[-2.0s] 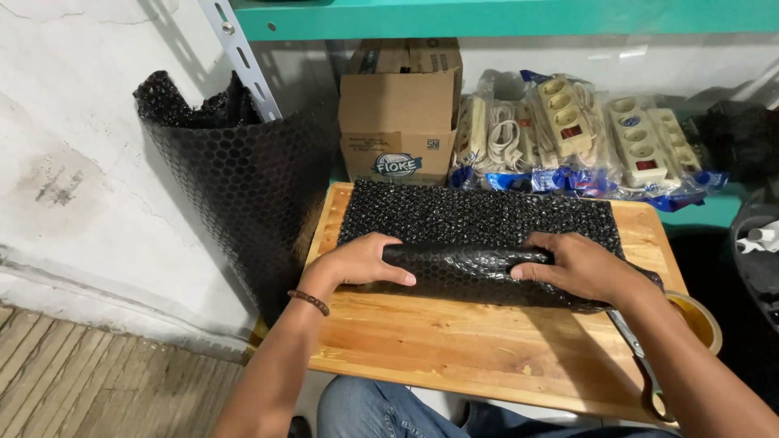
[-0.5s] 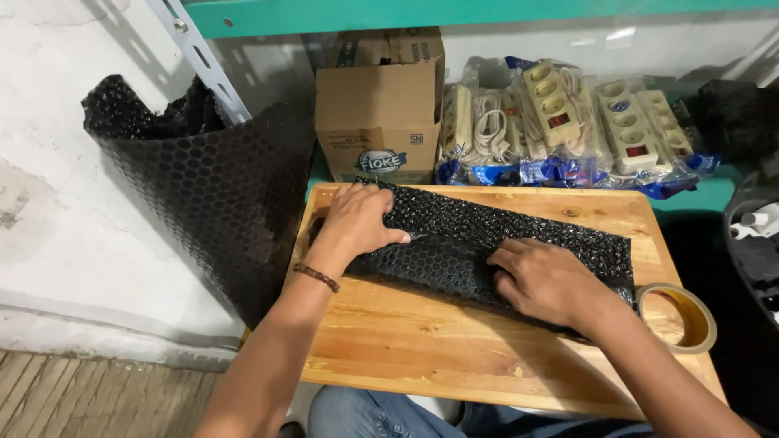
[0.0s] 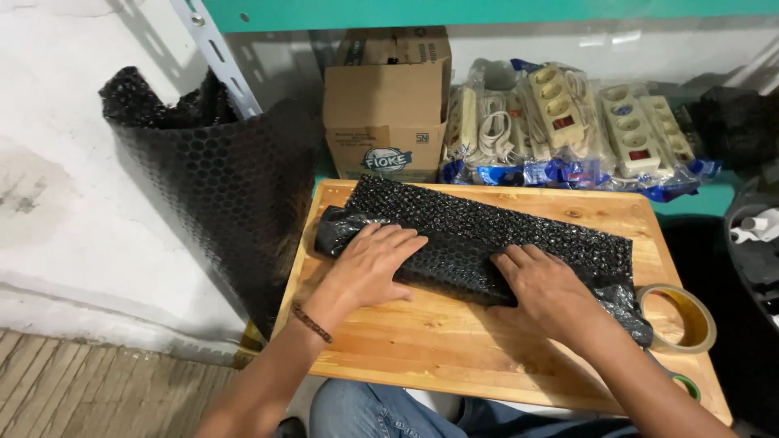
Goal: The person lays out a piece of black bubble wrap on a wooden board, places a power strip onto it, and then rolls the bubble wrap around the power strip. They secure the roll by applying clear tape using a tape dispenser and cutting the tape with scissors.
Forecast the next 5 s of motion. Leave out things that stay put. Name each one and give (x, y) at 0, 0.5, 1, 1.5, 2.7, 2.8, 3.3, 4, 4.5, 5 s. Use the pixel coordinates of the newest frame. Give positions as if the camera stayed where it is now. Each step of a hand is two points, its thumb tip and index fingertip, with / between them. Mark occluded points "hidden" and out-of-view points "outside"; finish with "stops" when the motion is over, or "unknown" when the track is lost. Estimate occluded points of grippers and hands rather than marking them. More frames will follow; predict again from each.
black bubble wrap package: (477, 253) (479, 265) (484, 257) (477, 248) (476, 244) (479, 243) (485, 243) (487, 225) (476, 241) (474, 260)
left hand: (412, 301)/(423, 242) (411, 308)/(422, 255) (420, 275)/(405, 261) (419, 239)/(391, 232) (450, 261)/(450, 212) (445, 277)/(452, 218) (410, 263)/(440, 217) (406, 235)/(425, 200) (402, 254)/(409, 203) (401, 254)/(399, 239)
right hand: (493, 314)/(499, 264) (516, 323)/(506, 273) (521, 280)/(519, 262) (516, 249)/(526, 226) (511, 223)/(518, 225) (507, 226)/(513, 216) (510, 279)/(509, 233) (526, 254)/(521, 217) (526, 252)/(517, 206) (529, 259)/(515, 238)

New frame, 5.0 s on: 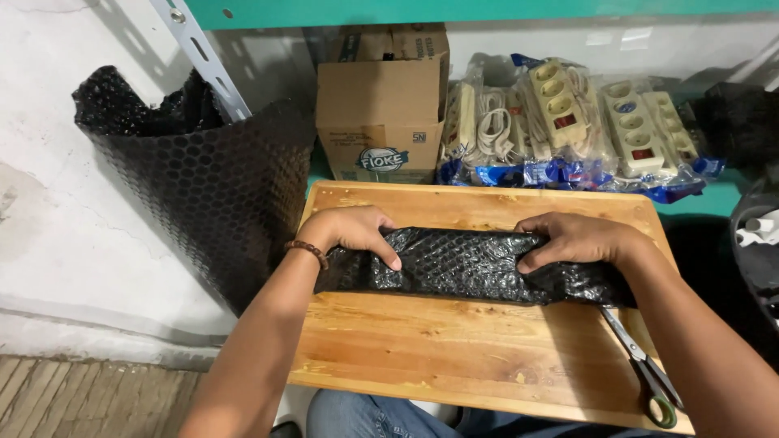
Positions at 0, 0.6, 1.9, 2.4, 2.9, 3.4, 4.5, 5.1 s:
clear tape piece: (600, 34) (600, 34) (600, 34) (600, 34) (600, 34) (600, 34) (628, 30) (463, 258)
left hand: (397, 260)/(395, 242) (396, 253)/(390, 234) (457, 297)/(460, 248) (457, 292)/(459, 262) (453, 283)/(465, 265) stops
right hand: (529, 264)/(515, 241) (519, 264)/(465, 236) (493, 305)/(467, 264) (493, 297)/(479, 276) (486, 289)/(486, 269) (584, 71)/(592, 65) (611, 35)/(603, 56) (477, 248)/(471, 253)

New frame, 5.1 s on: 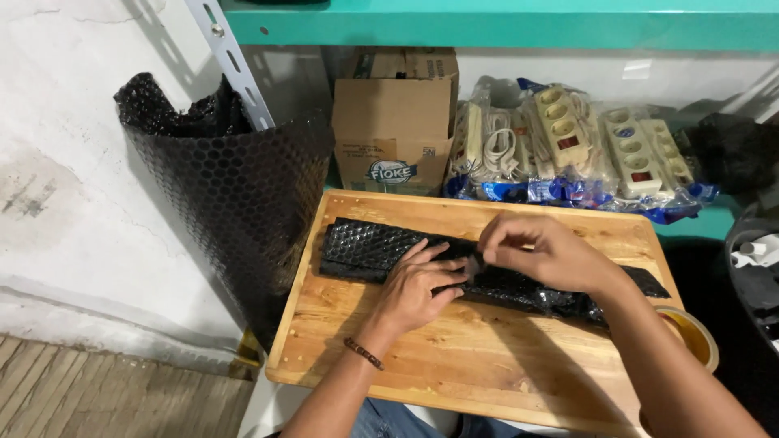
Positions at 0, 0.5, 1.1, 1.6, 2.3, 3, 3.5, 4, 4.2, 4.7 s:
clear tape piece: (472, 265) (465, 277) (462, 287) (463, 275) stops
left hand: (460, 292)/(468, 278) (460, 291)/(463, 280) (457, 289)/(458, 281) stops
right hand: (487, 257)/(480, 260) (470, 276)/(468, 285) (468, 271)/(467, 279) (467, 265)/(470, 272) (464, 265)/(471, 269) (463, 267)/(471, 269) (466, 268)/(474, 255) (465, 266)/(475, 251) (461, 270)/(476, 253) (455, 292)/(477, 256)

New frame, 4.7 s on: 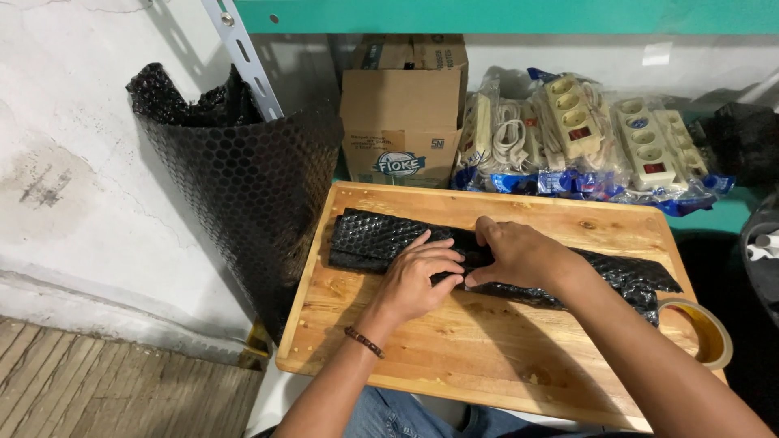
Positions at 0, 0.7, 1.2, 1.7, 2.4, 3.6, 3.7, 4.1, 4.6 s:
black bubble wrap package: (494, 263) (495, 262) (494, 262) (496, 262) (489, 259) (482, 255) (483, 255) (478, 254) (473, 254)
left hand: (460, 279)/(461, 274) (459, 280)/(468, 264) (465, 287)/(471, 254) (463, 287)/(471, 257) (541, 297)/(542, 245) (535, 298)/(561, 259) (546, 303)/(572, 263) (564, 313)/(570, 275) (565, 318)/(564, 280)
right hand: (465, 284)/(486, 249) (469, 302)/(482, 249) (479, 294)/(484, 255) (483, 298)/(486, 251) (595, 245)/(600, 233) (639, 298)/(625, 295) (635, 261)/(633, 269) (590, 268)/(586, 246) (593, 274)/(583, 255)

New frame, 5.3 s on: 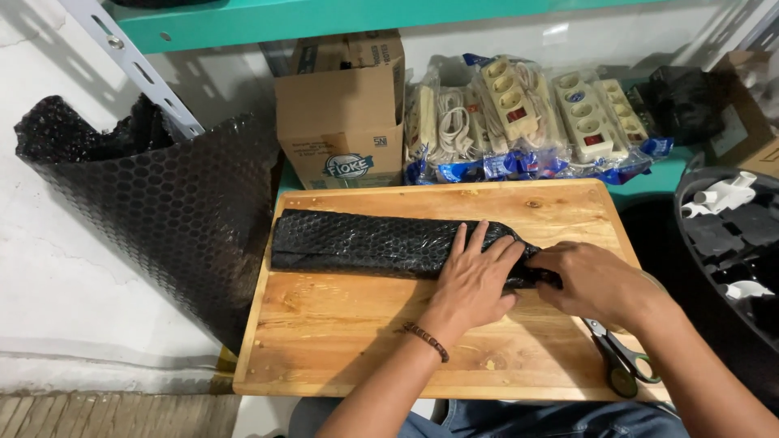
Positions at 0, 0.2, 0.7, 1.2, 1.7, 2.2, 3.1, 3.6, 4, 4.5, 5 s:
black bubble wrap package: (414, 248) (414, 249) (413, 247) (411, 246) (412, 246) (406, 246) (378, 245) (382, 248) stops
left hand: (516, 297)/(522, 244) (521, 296)/(524, 251) (526, 277)/(521, 259) (518, 269)/(519, 256) (511, 263)/(514, 258) (507, 263)/(508, 249) (477, 269)/(484, 215) (456, 285)/(446, 226) (473, 279)/(460, 224) (472, 247)/(474, 234) (462, 254)/(472, 235)
right hand: (543, 287)/(525, 264) (542, 292)/(521, 270) (538, 283)/(530, 266) (538, 264)/(538, 271) (528, 255)/(544, 236) (529, 249)/(525, 233) (478, 254)/(469, 240) (477, 250)/(468, 241) (472, 244)/(470, 217) (473, 248)/(475, 197) (469, 256)/(471, 202)

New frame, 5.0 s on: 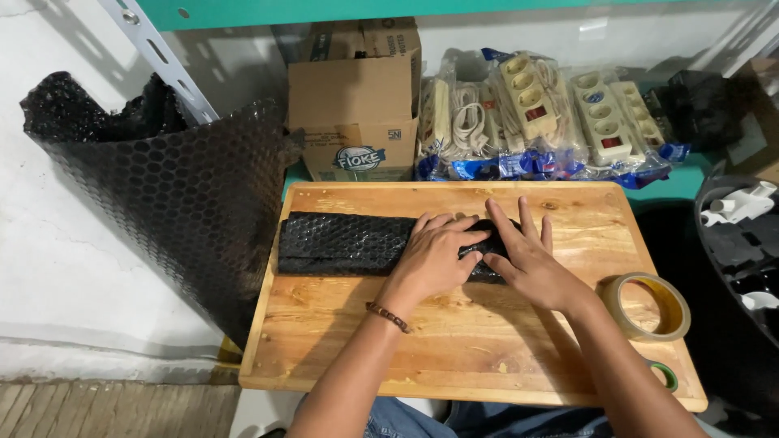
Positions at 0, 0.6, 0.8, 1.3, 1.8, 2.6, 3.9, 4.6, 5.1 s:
clear tape piece: (593, 24) (593, 24) (593, 24) (593, 24) (593, 24) (594, 18) (505, 200) (473, 249) (477, 250)
right hand: (485, 257)/(489, 201) (498, 235)/(525, 212) (481, 242)/(510, 214) (479, 245)/(504, 219) (492, 223)/(508, 197) (606, 17)/(603, 22) (514, 196)/(508, 203) (484, 245)/(486, 245) (485, 243)/(486, 240)

